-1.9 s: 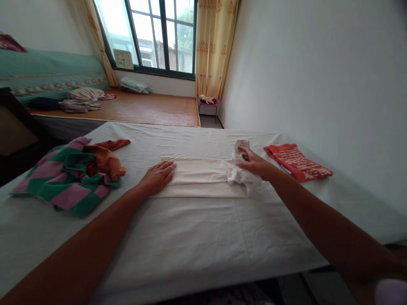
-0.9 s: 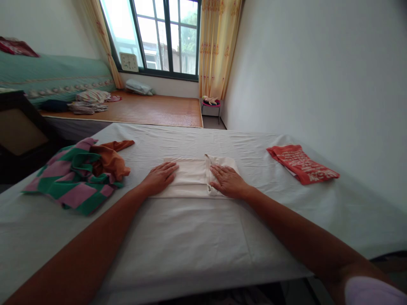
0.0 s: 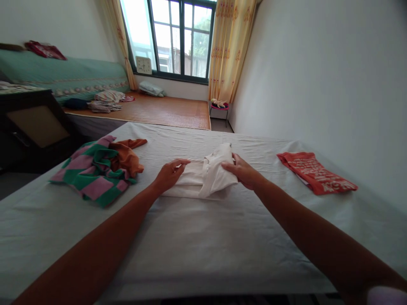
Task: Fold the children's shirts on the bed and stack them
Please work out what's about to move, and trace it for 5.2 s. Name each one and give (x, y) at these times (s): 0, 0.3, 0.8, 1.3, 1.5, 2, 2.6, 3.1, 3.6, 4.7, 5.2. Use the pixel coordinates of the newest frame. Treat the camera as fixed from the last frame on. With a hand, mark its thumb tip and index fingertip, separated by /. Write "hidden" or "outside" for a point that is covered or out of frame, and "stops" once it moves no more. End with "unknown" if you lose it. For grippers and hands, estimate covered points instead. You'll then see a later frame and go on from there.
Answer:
white shirt: (203, 175) (195, 176) (216, 179) (196, 181) (195, 179) (193, 177) (192, 175) (194, 184) (192, 181) (190, 181) (194, 179)
left hand: (187, 165)/(191, 163) (188, 166)/(194, 165) (190, 167)/(194, 167) (186, 162)/(195, 165) (186, 166)/(190, 163) (186, 167)/(181, 155) (187, 168)/(182, 155) (191, 173)/(195, 163) (186, 169)/(188, 164) (179, 164)/(183, 161) (178, 165)/(182, 162)
right hand: (220, 164)/(223, 155) (199, 166)/(202, 148) (247, 174)/(244, 164) (195, 168)/(198, 151) (200, 163)/(197, 153) (216, 167)/(212, 162) (206, 192)/(195, 187) (195, 174)/(187, 166) (198, 168)/(197, 160) (198, 173)/(196, 164) (206, 165)/(208, 158)

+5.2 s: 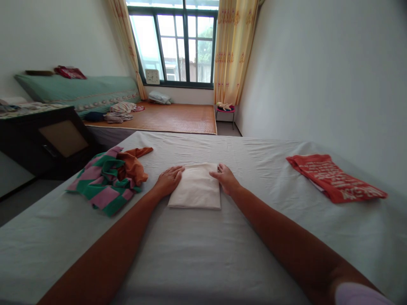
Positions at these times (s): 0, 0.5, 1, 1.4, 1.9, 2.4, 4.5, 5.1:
white shirt: (197, 186) (206, 188) (206, 187) (228, 186) (261, 180) (330, 157) (337, 178) (337, 178)
orange cartoon T-shirt: (134, 165) (134, 165) (134, 165) (134, 165) (134, 165) (134, 165) (191, 142) (208, 171)
left hand: (181, 172)/(186, 169) (193, 180)/(198, 172) (186, 177)/(190, 172) (184, 178)/(187, 172) (185, 177)/(187, 171) (185, 177)/(187, 170) (202, 123)/(207, 128) (233, 184)/(242, 176)
right hand: (208, 172)/(211, 164) (212, 181)/(209, 176) (210, 184)/(209, 179) (234, 185)/(232, 179) (268, 178)/(268, 174) (345, 155)/(339, 151) (251, 189)/(242, 182) (255, 181)/(249, 183)

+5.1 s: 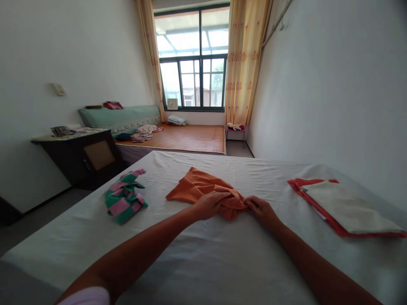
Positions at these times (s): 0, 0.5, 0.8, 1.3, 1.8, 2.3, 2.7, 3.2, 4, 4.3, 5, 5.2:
orange cartoon T-shirt: (205, 190) (206, 190) (205, 191) (205, 188) (205, 188) (210, 190) (213, 191) (204, 190) (230, 193) (216, 188) (213, 192) (213, 197)
left hand: (223, 203)/(233, 196) (209, 200)/(212, 194) (212, 205)/(213, 200) (210, 204)/(214, 199) (214, 204)/(218, 200) (212, 198)/(217, 193) (213, 196)/(216, 196) (211, 200)/(211, 203) (177, 172)/(178, 177) (172, 164)/(174, 158) (182, 189)/(187, 179) (181, 190)/(186, 183)
right hand: (247, 202)/(243, 203) (247, 202)/(245, 202) (245, 201)/(245, 203) (247, 201)/(246, 201) (238, 217)/(234, 192) (250, 192)/(245, 196) (250, 191)/(246, 195) (234, 206)/(225, 187) unknown

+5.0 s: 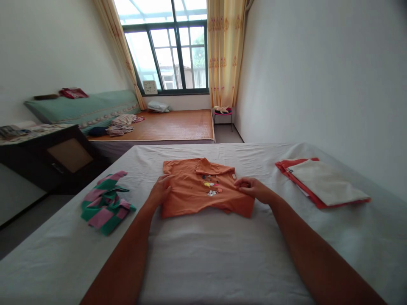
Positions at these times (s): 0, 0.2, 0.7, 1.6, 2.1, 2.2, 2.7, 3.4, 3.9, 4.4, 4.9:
orange cartoon T-shirt: (203, 188) (204, 193) (203, 193) (204, 193) (203, 194) (204, 194) (202, 196) (206, 181) (207, 178) (206, 180) (204, 187)
left hand: (170, 187)/(175, 176) (170, 189)/(174, 181) (174, 186)/(174, 178) (177, 190)/(179, 185) (169, 210)/(176, 202) (168, 211)/(176, 204) (164, 208)/(167, 207) (175, 187)/(172, 179) (163, 183)/(165, 181) (167, 190)/(170, 182) (158, 199)/(161, 198)
right hand: (238, 191)/(234, 187) (245, 192)/(245, 193) (227, 162)/(228, 164) (220, 165)/(222, 156) (256, 229)/(245, 218) (260, 232)/(244, 218) (252, 211)/(249, 212) (242, 193)/(242, 175) (247, 182)/(245, 173) (244, 188)/(242, 177) (245, 192)/(242, 180)

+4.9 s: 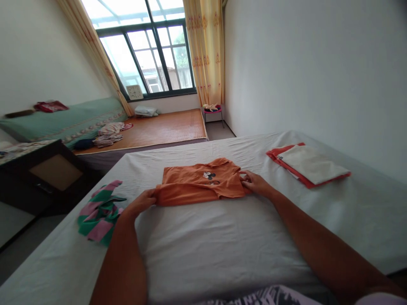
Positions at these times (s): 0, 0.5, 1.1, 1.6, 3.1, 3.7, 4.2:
orange cartoon T-shirt: (201, 184) (203, 185) (202, 182) (204, 184) (205, 191) stops
right hand: (241, 183)/(237, 173) (239, 176)/(235, 177) (239, 180)/(232, 170) (242, 177)/(235, 167) (236, 192)/(236, 196) (235, 188)/(234, 190) (238, 185)/(233, 182)

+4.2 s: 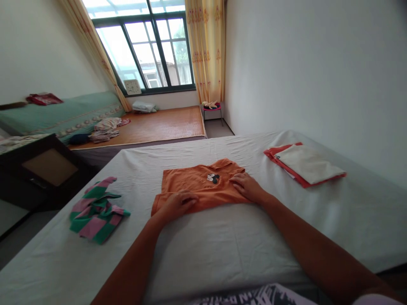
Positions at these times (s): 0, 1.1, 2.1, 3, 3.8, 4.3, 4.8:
left hand: (194, 200)/(197, 200) (186, 195)/(190, 195) (182, 190)/(186, 187) (169, 176)/(170, 170) (166, 173)/(167, 170) (160, 198)/(169, 193) (157, 195)/(168, 189)
right hand: (235, 183)/(230, 180) (232, 182)/(228, 177) (215, 167)/(213, 166) (236, 167)/(232, 162) (221, 155)/(220, 154) (244, 186)/(238, 189) (243, 172)/(235, 171)

